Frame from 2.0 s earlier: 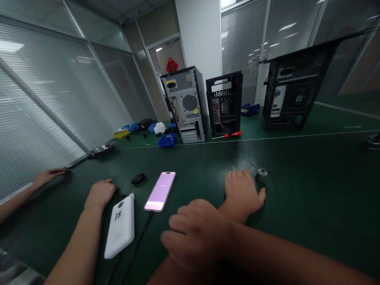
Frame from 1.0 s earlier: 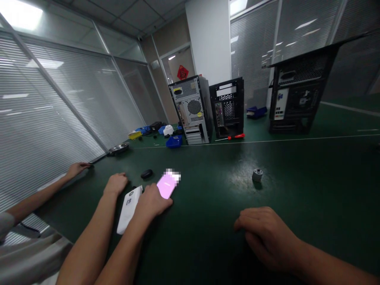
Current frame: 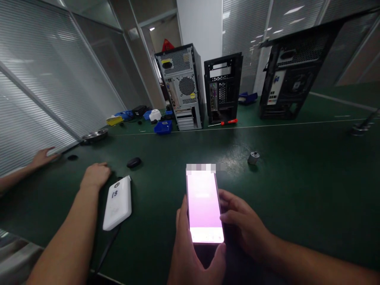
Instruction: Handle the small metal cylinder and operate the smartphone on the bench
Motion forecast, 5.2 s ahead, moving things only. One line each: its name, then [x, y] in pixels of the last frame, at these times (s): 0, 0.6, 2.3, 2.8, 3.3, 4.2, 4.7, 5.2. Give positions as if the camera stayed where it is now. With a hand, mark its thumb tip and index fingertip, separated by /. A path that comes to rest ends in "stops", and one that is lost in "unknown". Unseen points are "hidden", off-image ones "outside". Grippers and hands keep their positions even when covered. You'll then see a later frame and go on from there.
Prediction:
smartphone with lit screen: [204, 205] [203, 205] [205, 207] [208, 208] [211, 208] stops
right hand: [219, 222]/[206, 196] [226, 233]/[206, 194] [213, 220]/[208, 196] [209, 224]/[208, 196] [214, 200]/[209, 193] [218, 199]/[210, 195] [218, 201]/[211, 195] [214, 211]/[211, 194]

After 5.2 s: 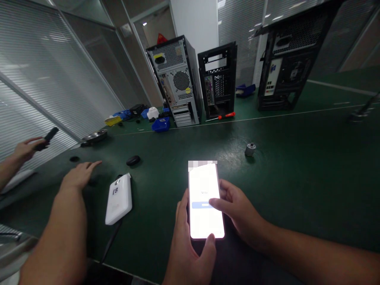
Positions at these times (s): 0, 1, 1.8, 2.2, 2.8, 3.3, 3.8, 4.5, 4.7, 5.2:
left hand: [210, 231]/[190, 192] [216, 237]/[193, 195] [217, 238]/[191, 195] [211, 231]/[188, 194] [213, 231]/[189, 194] [219, 231]/[183, 190] stops
right hand: [208, 201]/[205, 186] [217, 189]/[209, 183] [219, 189]/[209, 183] [214, 207]/[204, 185] [216, 199]/[207, 185] [212, 197]/[204, 191] [211, 198]/[202, 188] [210, 200]/[202, 187] stops

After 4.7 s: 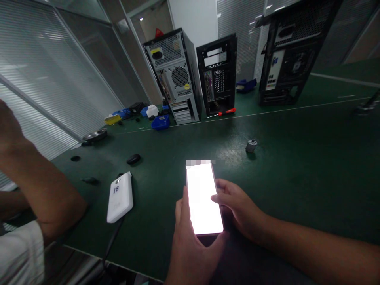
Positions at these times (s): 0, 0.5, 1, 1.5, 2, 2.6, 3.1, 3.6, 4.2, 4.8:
right hand: [210, 198]/[202, 184] [210, 199]/[203, 184] [208, 199]/[205, 186] [208, 192]/[204, 184] [214, 197]/[205, 184] [211, 199]/[204, 182] [213, 194]/[206, 183] [208, 198]/[204, 184] [213, 191]/[207, 184] [207, 238]/[197, 183]

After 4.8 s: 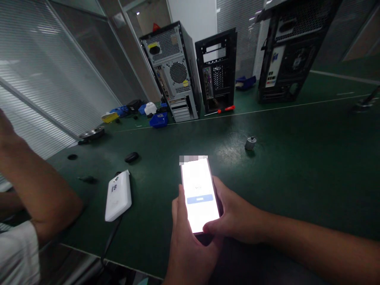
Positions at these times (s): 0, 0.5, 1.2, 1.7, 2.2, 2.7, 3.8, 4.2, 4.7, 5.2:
smartphone with lit screen: [199, 196] [201, 196] [201, 195] [207, 197] [207, 197] [207, 197] [206, 197] [207, 196] [210, 198] [207, 197]
left hand: [216, 224]/[185, 186] [217, 226]/[187, 185] [217, 227]/[187, 186] [220, 229]/[189, 186] [221, 228]/[190, 186] [220, 229]/[191, 186] [221, 230]/[194, 186] [221, 231]/[194, 185] [222, 234]/[193, 185] [221, 231]/[194, 187]
right hand: [206, 236]/[196, 181] [215, 209]/[197, 185] [213, 222]/[195, 186] [207, 186]/[199, 184] [209, 189]/[201, 187] [211, 193]/[202, 188] [212, 195]/[203, 187] [212, 190]/[205, 184] [214, 175]/[203, 179] [213, 187]/[201, 182]

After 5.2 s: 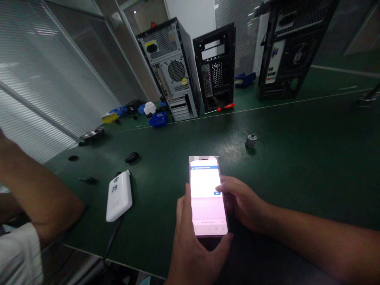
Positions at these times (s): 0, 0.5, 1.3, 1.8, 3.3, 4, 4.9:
left hand: [222, 230]/[194, 186] [220, 228]/[189, 186] [222, 228]/[192, 184] [221, 229]/[192, 185] [221, 229]/[193, 185] [220, 222]/[183, 187] [221, 227]/[192, 185]
right hand: [213, 186]/[201, 181] [213, 193]/[205, 188] [212, 195]/[202, 188] [211, 194]/[201, 186] [208, 190]/[201, 188] [220, 226]/[195, 183] [210, 201]/[200, 182]

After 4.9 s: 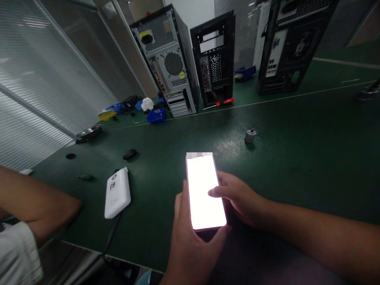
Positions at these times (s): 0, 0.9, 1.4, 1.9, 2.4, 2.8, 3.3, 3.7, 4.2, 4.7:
right hand: [209, 196]/[198, 178] [209, 196]/[199, 179] [206, 193]/[199, 179] [203, 190]/[198, 180] [207, 184]/[199, 179] [207, 183]/[199, 179] [209, 193]/[198, 178] [209, 189]/[198, 177] [209, 186]/[200, 175] [209, 189]/[200, 177]

